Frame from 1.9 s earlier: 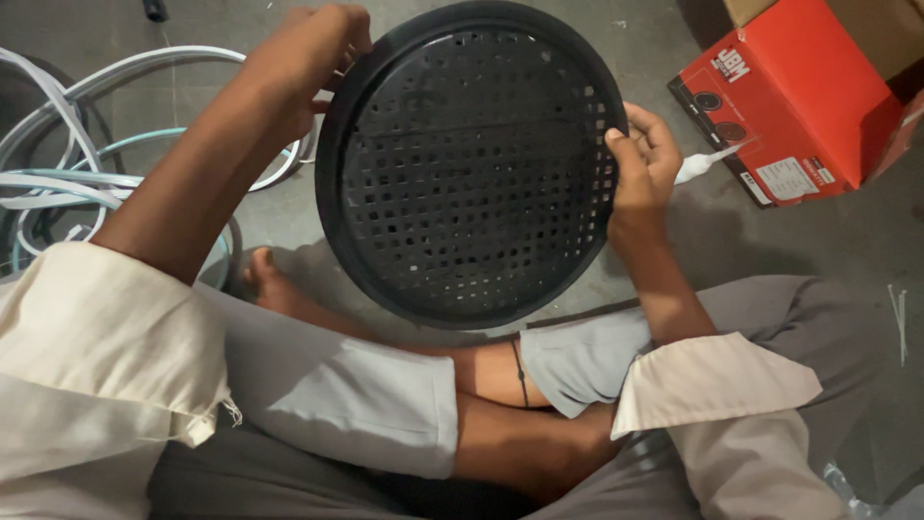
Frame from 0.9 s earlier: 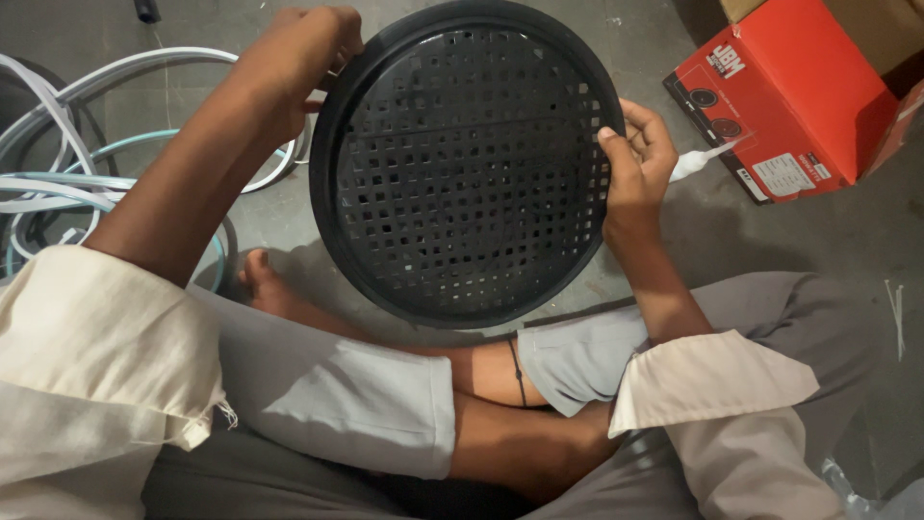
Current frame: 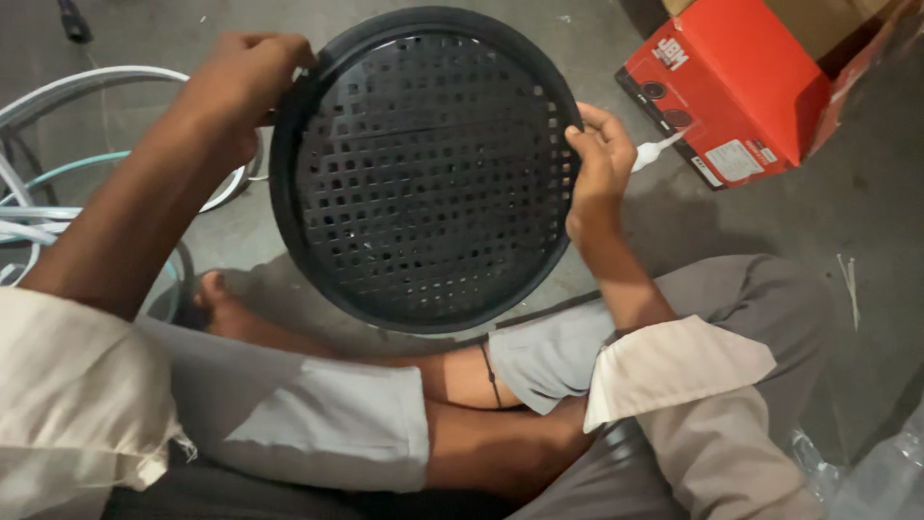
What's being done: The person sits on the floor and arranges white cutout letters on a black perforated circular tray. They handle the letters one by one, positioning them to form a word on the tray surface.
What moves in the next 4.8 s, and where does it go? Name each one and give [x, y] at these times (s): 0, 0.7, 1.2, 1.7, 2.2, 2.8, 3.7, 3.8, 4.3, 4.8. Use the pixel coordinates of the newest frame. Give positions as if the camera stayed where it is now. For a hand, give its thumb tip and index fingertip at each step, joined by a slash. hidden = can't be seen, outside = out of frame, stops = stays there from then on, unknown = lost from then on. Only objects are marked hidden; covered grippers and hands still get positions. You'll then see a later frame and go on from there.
black perforated round tray: [426, 169] [424, 178] [425, 178] [416, 208] [417, 198] [418, 200] [418, 188] stops
left hand: [307, 58]/[317, 71] [311, 64]/[326, 79] [317, 80]/[318, 81] [287, 74]/[289, 75] [344, 112]/[312, 118] [344, 132]/[295, 121] outside unknown
right hand: [574, 132]/[570, 107] [559, 135]/[553, 113] [547, 136]/[556, 101] [511, 168]/[534, 124] [507, 170]/[547, 124] [509, 166]/[549, 135] [505, 176]/[537, 139] [506, 176]/[537, 138] [508, 175]/[539, 137] [503, 172]/[534, 129]

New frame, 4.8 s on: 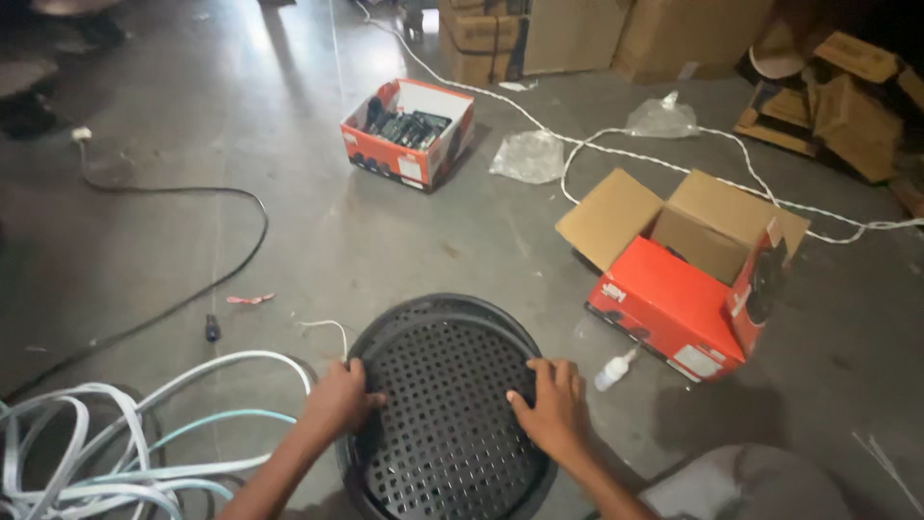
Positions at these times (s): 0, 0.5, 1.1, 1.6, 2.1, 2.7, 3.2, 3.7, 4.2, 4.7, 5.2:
black perforated round tray: [448, 412] [448, 412] [448, 412] [448, 412] [448, 412] [448, 412] [441, 413] [445, 393] [447, 407] [452, 442] [452, 442]
thin white wire: [342, 331] [342, 331] [342, 331] [342, 331] [342, 331] [291, 343] [316, 282] stops
left hand: [383, 393]/[355, 366] [387, 393]/[357, 365] [386, 398]/[357, 366] [385, 400]/[359, 366] [373, 398]/[345, 355] [281, 358]/[281, 347] [351, 371]/[322, 398] [378, 382]/[342, 367] [385, 401]/[347, 388] [379, 411]/[335, 437] [378, 398]/[345, 422]
right hand: [515, 398]/[534, 361] [516, 393]/[536, 360] [516, 393]/[536, 359] [517, 394]/[535, 361] [510, 405]/[533, 353] [507, 410]/[532, 356] [507, 409]/[533, 355] [528, 389]/[548, 361] [534, 395]/[547, 366] [532, 402]/[552, 385] [533, 403]/[551, 387]

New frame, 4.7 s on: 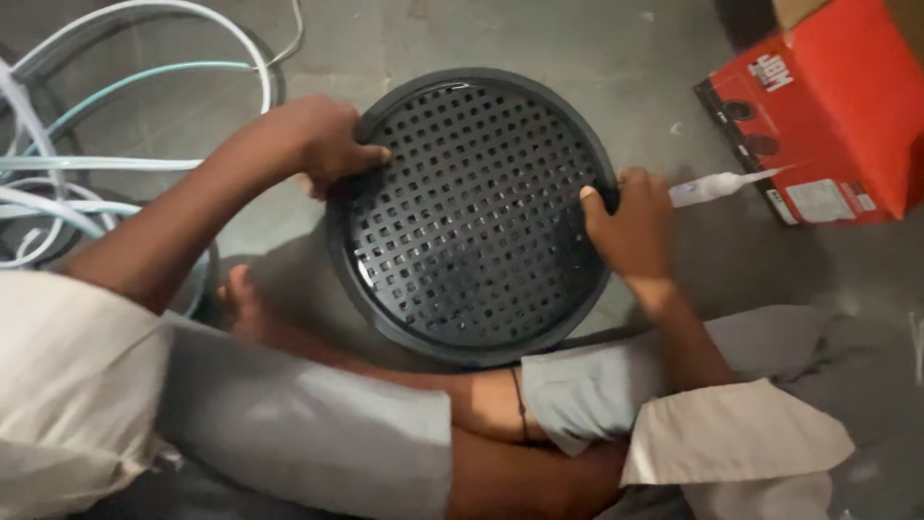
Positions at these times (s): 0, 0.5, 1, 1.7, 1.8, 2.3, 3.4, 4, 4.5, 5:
white letter cutout with slit: hidden hidden hidden outside outside outside outside outside [277, 135] [269, 139]
white letter cutout with two loops: hidden hidden hidden outside outside hidden outside [278, 65] [201, 217] [237, 188]
left hand: [389, 161]/[328, 182] [389, 143]/[341, 165] [388, 147]/[343, 164] [454, 199]/[427, 188] [454, 195]/[427, 185] outside outside outside [250, 126]/[247, 101] [302, 82]/[301, 42]
right hand: [589, 191]/[620, 177] [590, 193]/[621, 179] [587, 193]/[618, 173] [503, 219]/[503, 196] [503, 218]/[505, 193] [500, 207]/[508, 182] [504, 201]/[512, 168] [497, 211]/[505, 189] [564, 196]/[566, 185] [557, 202]/[560, 191]

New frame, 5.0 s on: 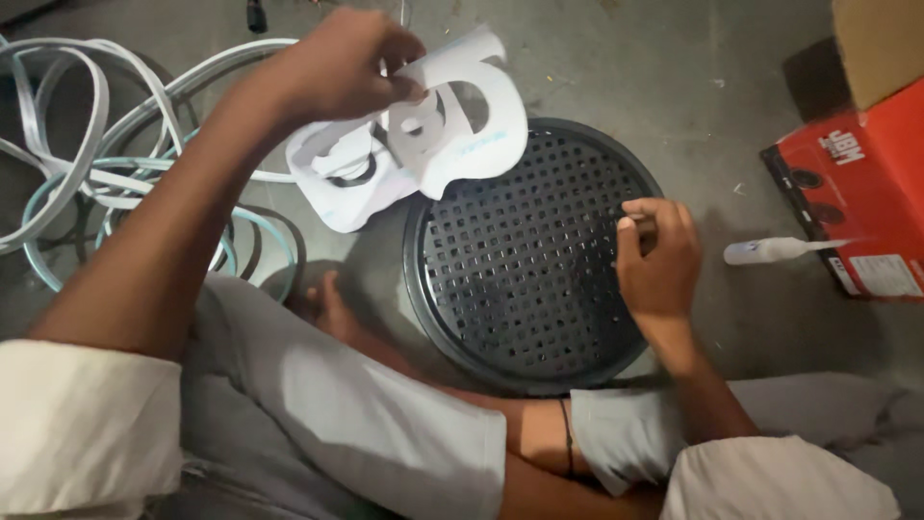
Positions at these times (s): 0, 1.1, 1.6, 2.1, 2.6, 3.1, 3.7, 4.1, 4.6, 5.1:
white letter cutout with slit: [455, 118] [592, 204] [593, 227] [572, 216] [544, 215] [548, 259] [554, 274] [548, 263] [543, 241] [542, 271]
white letter cutout with two loops: [361, 170] [389, 169] stops
left hand: [421, 89]/[424, 56] [523, 137]/[555, 156] [483, 160]/[475, 174] [461, 171]/[456, 136] [437, 166]/[439, 132] [436, 221]/[444, 194] [448, 254]/[440, 241] [455, 222]/[447, 211] [485, 183]/[480, 176] [452, 235]/[445, 222]
right hand: [626, 220]/[630, 210] [675, 231]/[667, 213] [654, 240]/[655, 223] [596, 252]/[607, 211] [600, 250]/[602, 220] [616, 255]/[588, 236] [537, 289]/[557, 247] [540, 286]/[559, 242] [568, 257]/[568, 240] [554, 291]/[576, 256]

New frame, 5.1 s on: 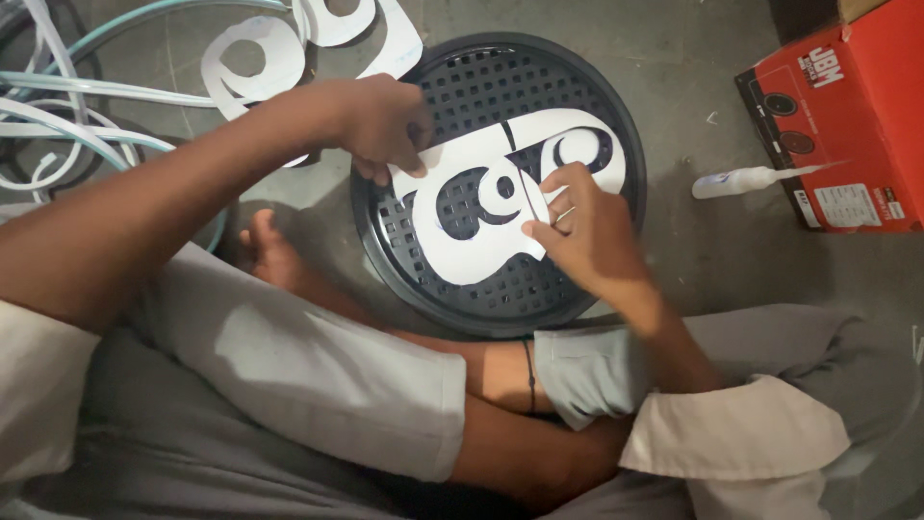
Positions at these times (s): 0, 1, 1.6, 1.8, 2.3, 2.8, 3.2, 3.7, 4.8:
left hand: [415, 169]/[408, 155] [434, 249]/[483, 143] [419, 251]/[492, 156] [421, 253]/[492, 157] [423, 253]/[492, 149] [425, 207]/[460, 128] [405, 171]/[425, 84] [443, 250]/[469, 132] [437, 220]/[466, 167]
right hand: [525, 227]/[548, 188] [518, 230]/[543, 191] [518, 233]/[526, 178] [518, 233]/[522, 178] [513, 235]/[505, 198] [489, 252]/[485, 214] [488, 256]/[484, 218] [486, 252]/[481, 211] [473, 144]/[422, 147]

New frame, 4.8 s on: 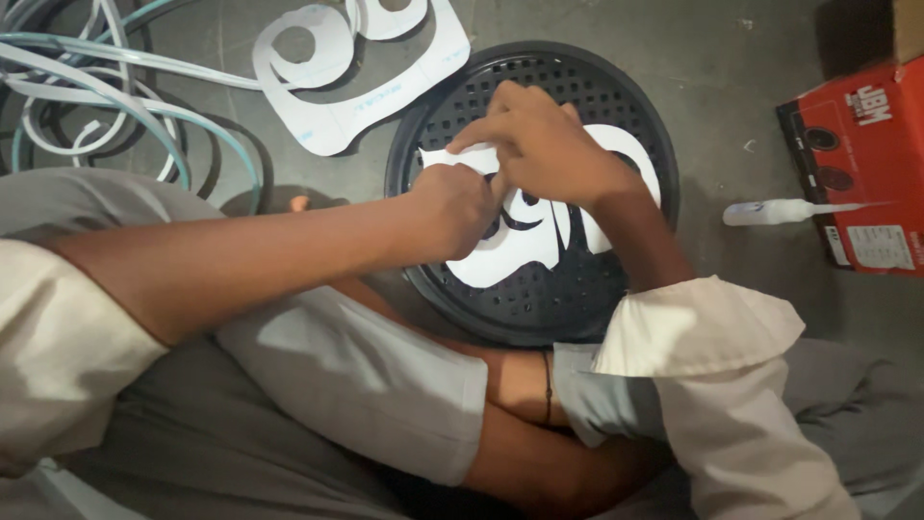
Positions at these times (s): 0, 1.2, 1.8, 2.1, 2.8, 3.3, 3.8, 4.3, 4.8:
white letter cutout with slit: [540, 198] [529, 211] stops
left hand: [463, 223]/[495, 172] [447, 261]/[494, 151] [449, 264]/[493, 153] [449, 264]/[493, 155] [448, 265]/[494, 157] [440, 264]/[512, 164] [442, 269]/[514, 167] [442, 266]/[512, 163] [442, 262]/[513, 161]
right hand: [508, 150]/[458, 151] [592, 168]/[563, 141] [596, 161]/[568, 137] [595, 162]/[569, 137] [586, 159]/[566, 139] [584, 161]/[565, 141] [583, 162]/[564, 142] [568, 167]/[563, 141] [560, 164]/[562, 134]

